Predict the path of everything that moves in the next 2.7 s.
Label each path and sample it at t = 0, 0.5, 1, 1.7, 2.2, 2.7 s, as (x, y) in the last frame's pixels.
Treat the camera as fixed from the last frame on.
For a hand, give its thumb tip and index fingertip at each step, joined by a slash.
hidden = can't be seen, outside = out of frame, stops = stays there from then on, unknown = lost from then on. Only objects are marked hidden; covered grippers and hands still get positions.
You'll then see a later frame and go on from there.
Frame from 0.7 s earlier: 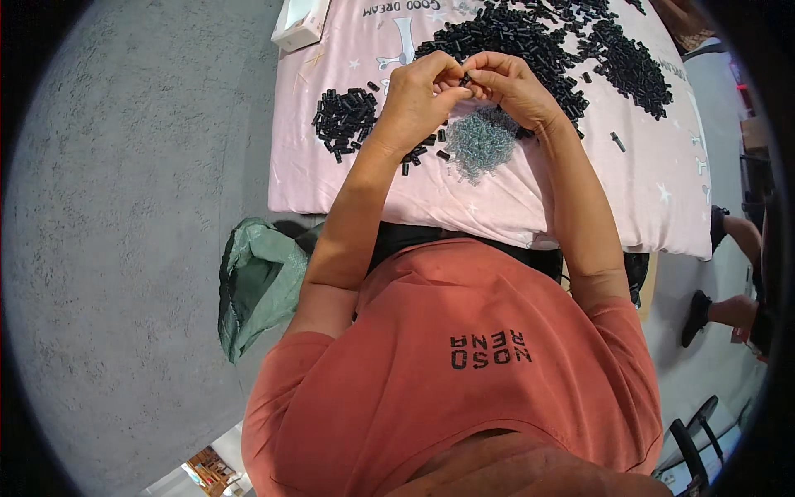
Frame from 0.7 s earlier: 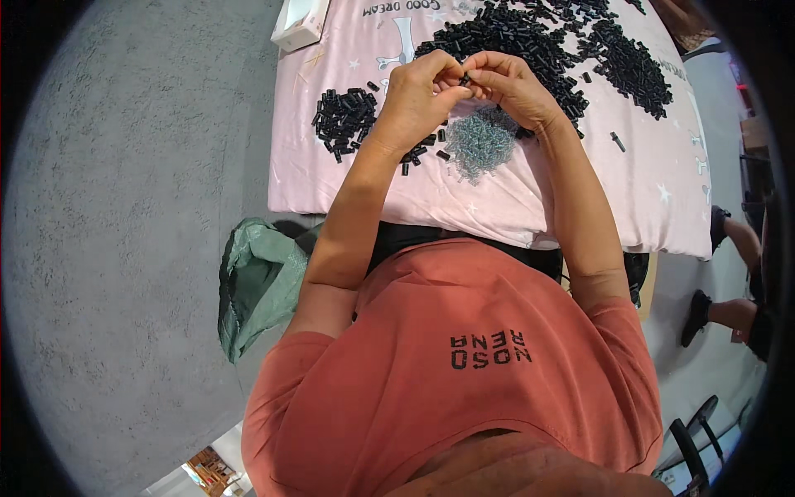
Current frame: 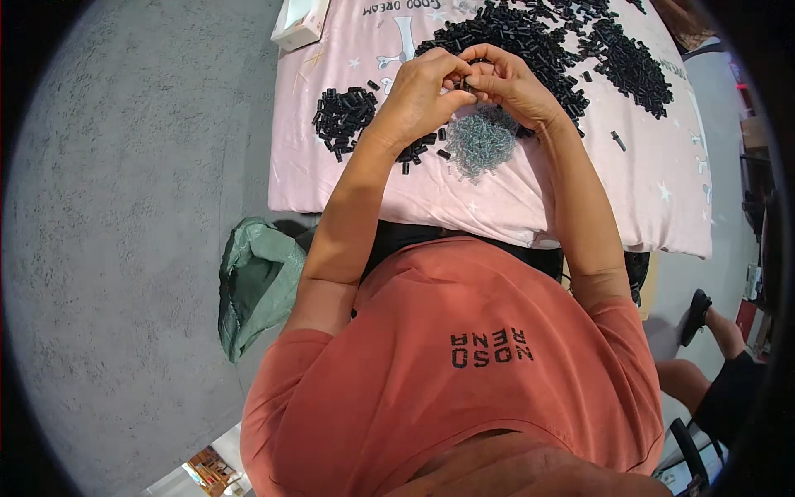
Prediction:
small black plastic clip: (465, 84) (469, 88) (374, 81) (369, 87) stops
small black plastic clip: hidden hidden (421, 116) (421, 114) (427, 105) (456, 80)
left hand: (473, 98)/(469, 76) (477, 99)/(470, 83) (388, 86)/(376, 78) (422, 116)/(414, 111) (427, 107)/(426, 102) (451, 85)/(447, 76)
right hand: (469, 78)/(460, 63) (473, 83)/(465, 69) (483, 60)/(475, 54) (476, 69)/(472, 66) (474, 75)/(470, 70) (465, 84)/(459, 78)

